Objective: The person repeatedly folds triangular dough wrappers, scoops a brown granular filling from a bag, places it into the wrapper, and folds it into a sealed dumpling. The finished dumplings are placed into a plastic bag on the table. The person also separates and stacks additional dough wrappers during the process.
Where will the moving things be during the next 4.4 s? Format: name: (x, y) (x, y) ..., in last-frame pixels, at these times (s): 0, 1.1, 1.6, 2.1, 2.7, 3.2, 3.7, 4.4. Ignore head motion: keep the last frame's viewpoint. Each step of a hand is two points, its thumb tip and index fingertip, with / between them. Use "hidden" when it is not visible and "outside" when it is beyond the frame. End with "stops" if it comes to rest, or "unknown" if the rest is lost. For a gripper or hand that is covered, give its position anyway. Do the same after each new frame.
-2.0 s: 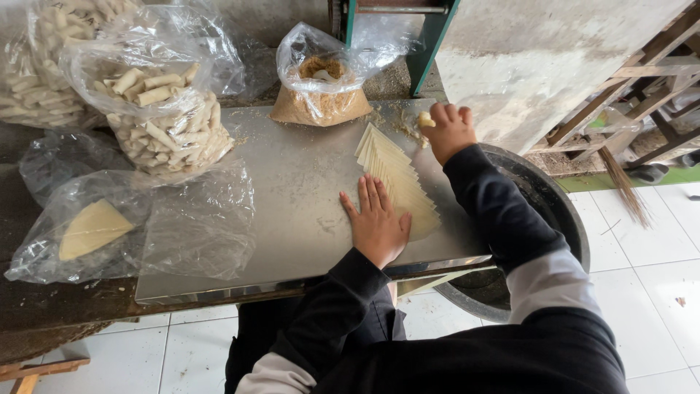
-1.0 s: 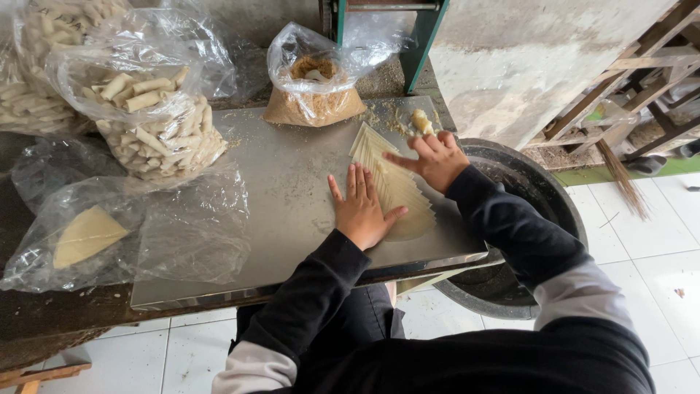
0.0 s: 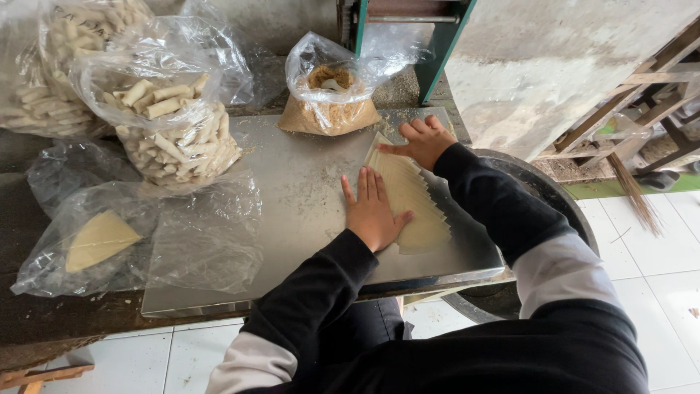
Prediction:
right hand: (409, 143)/(378, 149) (430, 135)/(433, 134) (417, 161)/(381, 148) (410, 145)/(386, 138) (402, 128)/(379, 126) (462, 184)/(423, 172) (449, 235)/(419, 230) (424, 248)/(425, 232)

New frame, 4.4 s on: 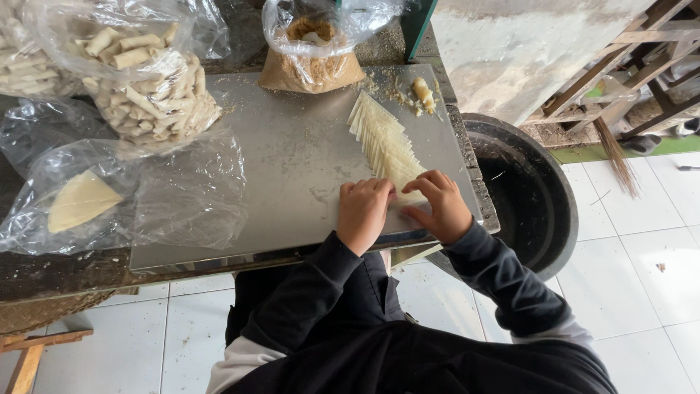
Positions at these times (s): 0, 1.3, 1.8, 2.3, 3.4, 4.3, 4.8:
triangular dough wrapper: (405, 197) (332, 161) (332, 161) (332, 161) (323, 170) stops
small plastic spoon: (312, 38) (312, 38) (316, 34) (326, 29) (349, 50) (336, 184) (344, 185)
left hand: (393, 193)/(390, 192) (325, 176)/(306, 168) (332, 176)/(322, 177) (333, 182)/(325, 184) (315, 187)/(310, 181) stops
right hand: (409, 209)/(410, 193) (353, 68)/(354, 42) (334, 45)/(330, 37) (342, 30)/(344, 25) (387, 46)/(379, 49) (365, 192)/(355, 183) (377, 203)/(368, 193)

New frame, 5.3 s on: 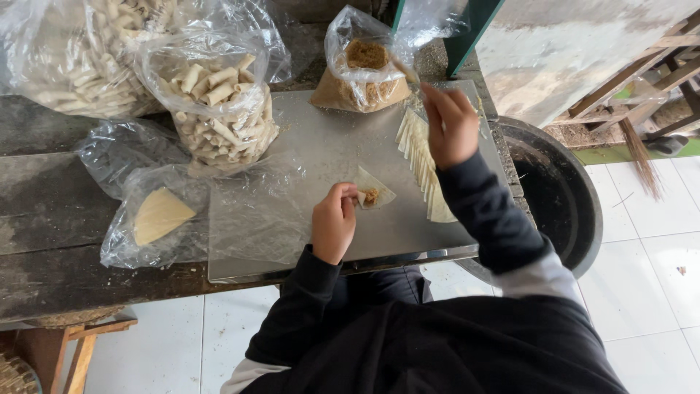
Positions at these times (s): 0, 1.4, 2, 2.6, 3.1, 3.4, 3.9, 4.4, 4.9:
triangular dough wrapper: (373, 192) (366, 185) (364, 183) (366, 192) (364, 189) (361, 186) (362, 180) (364, 190) (364, 180)
small plastic spoon: (408, 73) (366, 61) stops
left hand: (348, 195)/(352, 186) (365, 207)/(366, 198) (360, 198)/(361, 198) (359, 190)/(358, 190) (360, 189)/(356, 188) (357, 185)/(355, 182) (357, 178)/(352, 177) (360, 195)/(358, 189) (352, 169)/(342, 157)
right hand: (430, 99)/(427, 83) (376, 200)/(380, 184) (369, 202)/(366, 195) (366, 188)/(368, 184) (370, 185)/(373, 184) (367, 184)/(372, 179) (366, 175)/(371, 172) (370, 192)/(369, 182) (369, 166)/(369, 157)

